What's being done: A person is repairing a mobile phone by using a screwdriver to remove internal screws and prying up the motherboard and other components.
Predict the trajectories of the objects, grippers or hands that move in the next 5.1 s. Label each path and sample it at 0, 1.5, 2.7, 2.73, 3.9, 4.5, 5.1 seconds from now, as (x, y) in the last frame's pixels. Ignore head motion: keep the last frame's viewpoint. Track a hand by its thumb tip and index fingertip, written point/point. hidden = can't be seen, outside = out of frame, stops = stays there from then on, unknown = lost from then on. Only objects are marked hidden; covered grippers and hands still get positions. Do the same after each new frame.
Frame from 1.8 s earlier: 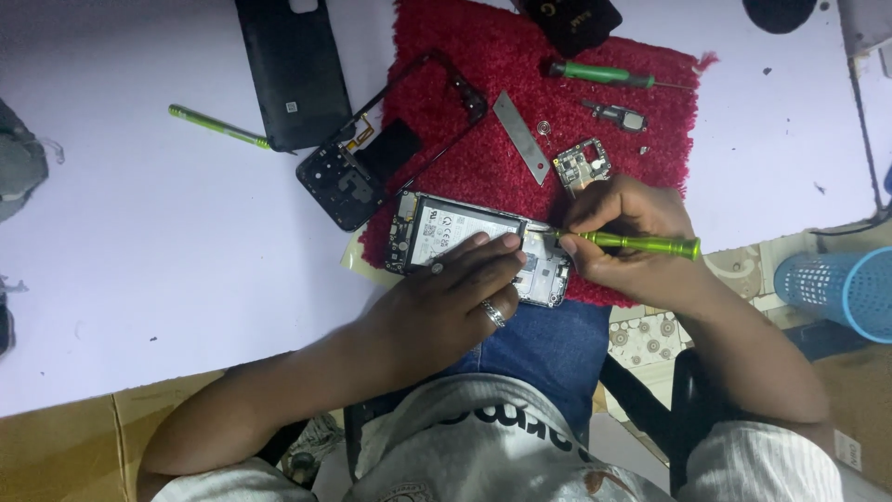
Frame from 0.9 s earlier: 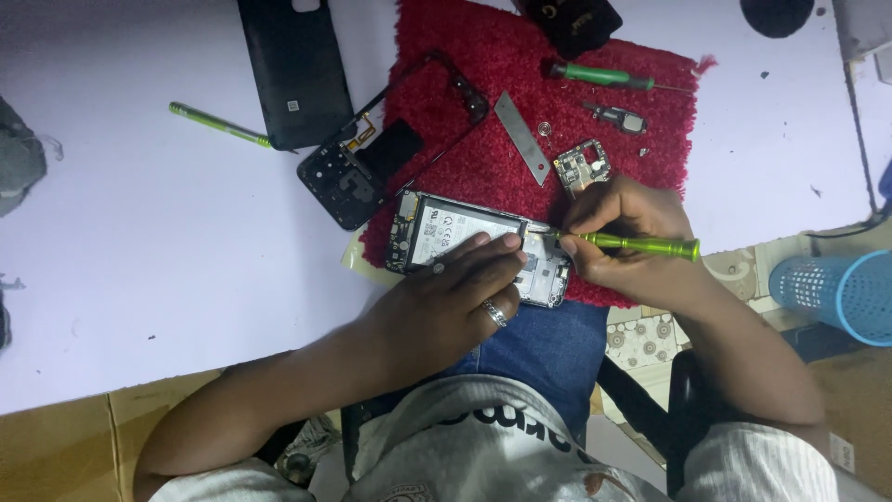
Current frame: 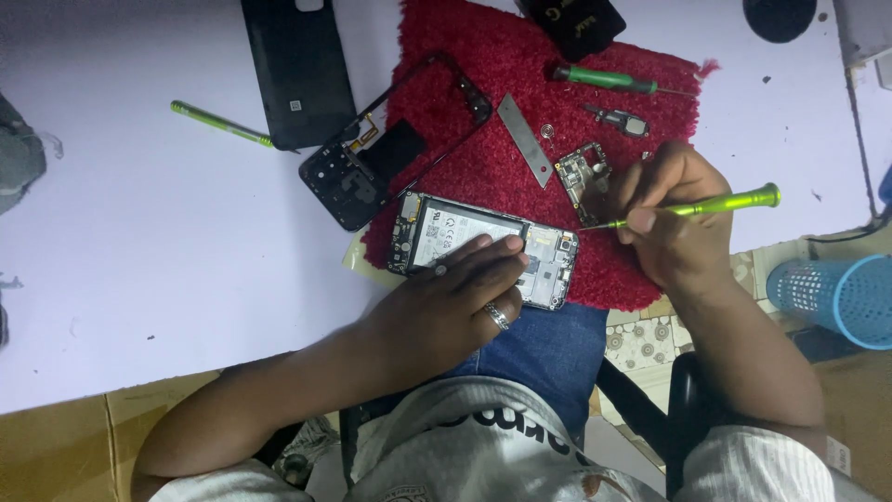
lime green metal screwdriver: (697, 208) (630, 240) (632, 241) (632, 240) (633, 237) (651, 242) (662, 247)
left hand: (500, 306)/(509, 300) (501, 303)/(505, 300) (501, 302)/(507, 300) (502, 302)/(507, 299) (501, 303)/(512, 296) (499, 310)/(518, 298) (474, 296)/(471, 194)
right hand: (626, 212)/(651, 208) (561, 240)/(585, 238) (563, 242)/(586, 242) (563, 241)/(586, 241) (566, 240)/(588, 238) (578, 241)/(601, 245) (596, 243)/(617, 249)

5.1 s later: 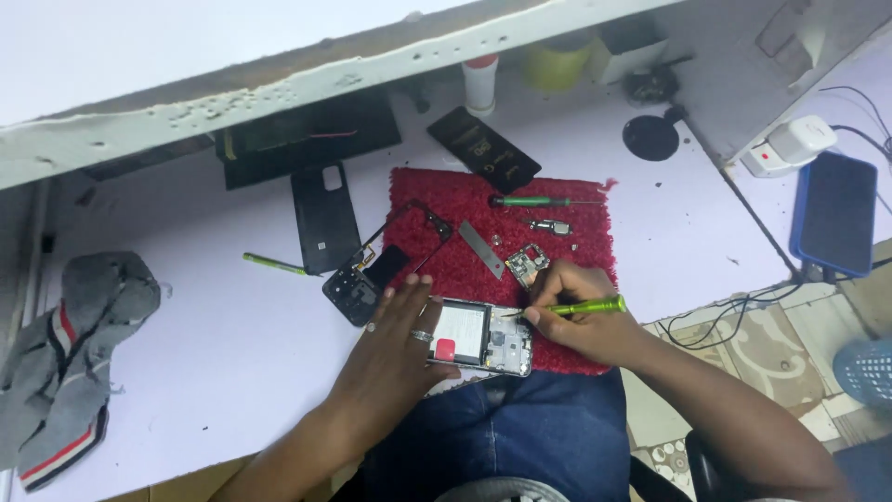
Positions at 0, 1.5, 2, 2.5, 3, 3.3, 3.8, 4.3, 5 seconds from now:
lime green metal screwdriver: (574, 308) (569, 269) (561, 267) (560, 267) (559, 270) (568, 269) (556, 280) (569, 266) (558, 270)
left hand: (457, 376)/(441, 292) (507, 389)/(468, 304) stops
right hand: (526, 312)/(544, 315) (553, 273)/(539, 295) (533, 276)/(536, 278) (537, 274)/(539, 276) (536, 276)/(538, 280) (547, 272)/(548, 284) (530, 288)/(534, 302) (548, 271)/(550, 290) (533, 277)/(537, 291)

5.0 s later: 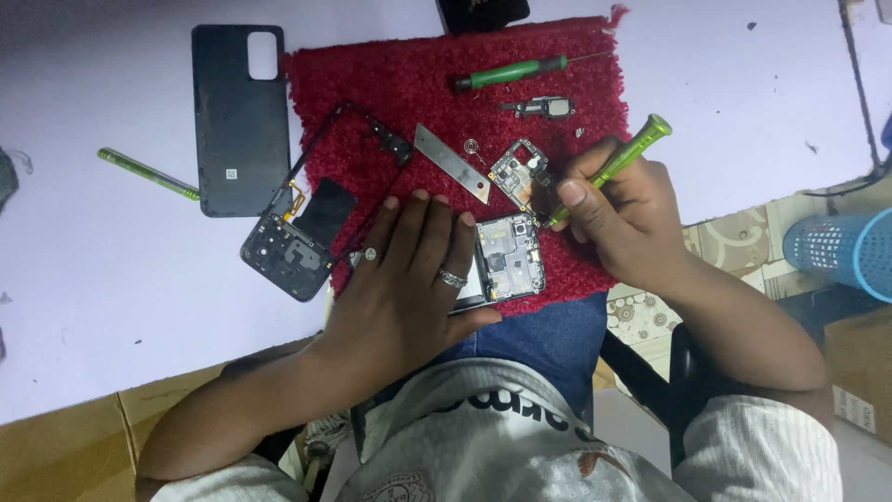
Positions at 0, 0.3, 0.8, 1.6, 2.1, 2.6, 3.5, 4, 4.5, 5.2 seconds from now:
left hand: (508, 320)/(468, 219) (509, 322)/(468, 217) (509, 321)/(468, 219) (507, 322)/(470, 220) (528, 323)/(516, 255) (534, 330)/(518, 248) (530, 322)/(513, 245) (527, 321)/(513, 246) (527, 319)/(524, 251) (528, 321)/(515, 238)

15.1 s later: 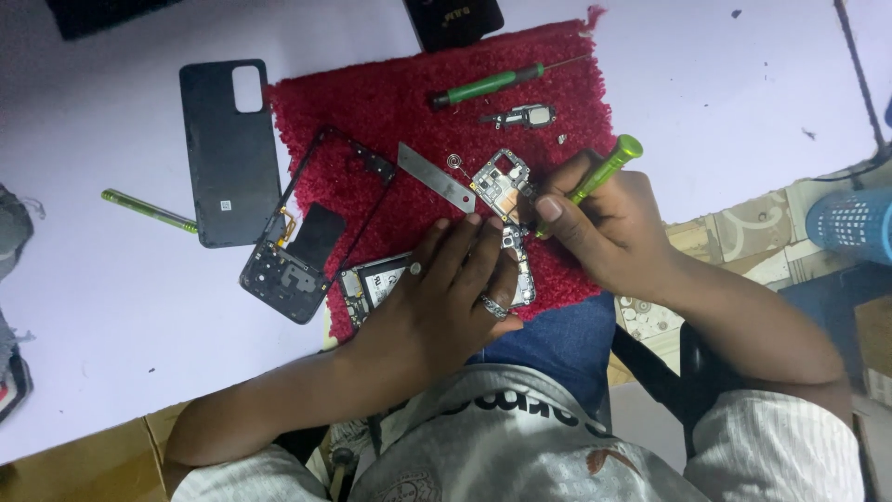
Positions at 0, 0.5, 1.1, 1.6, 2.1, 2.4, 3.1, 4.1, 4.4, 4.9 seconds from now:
lime green metal screwdriver: (584, 190) (682, 147) (591, 165) (574, 165) (568, 176) (572, 173) (585, 265) (561, 268) (567, 275) (573, 257)
phone motherboard: (502, 187) (502, 187) (502, 187) (502, 187) (515, 199) (523, 191) (507, 274) (473, 294) (475, 292) (457, 280)
left hand: (521, 327)/(508, 261) (524, 328)/(514, 257) (523, 325)/(510, 259) (524, 329)/(511, 259) (526, 323)/(503, 268) (529, 325)/(507, 266) (532, 307)/(483, 255) (463, 290)/(460, 283) (459, 287)/(458, 284) (444, 280)/(443, 279)
right hand: (546, 202)/(547, 214) (660, 136)/(643, 134) (553, 250)/(560, 168) (540, 242)/(541, 173) (538, 236)/(537, 191) (538, 235)/(548, 187) (518, 316)/(553, 271) (525, 280)/(525, 288) (526, 282)/(529, 292) (536, 257)/(531, 265)

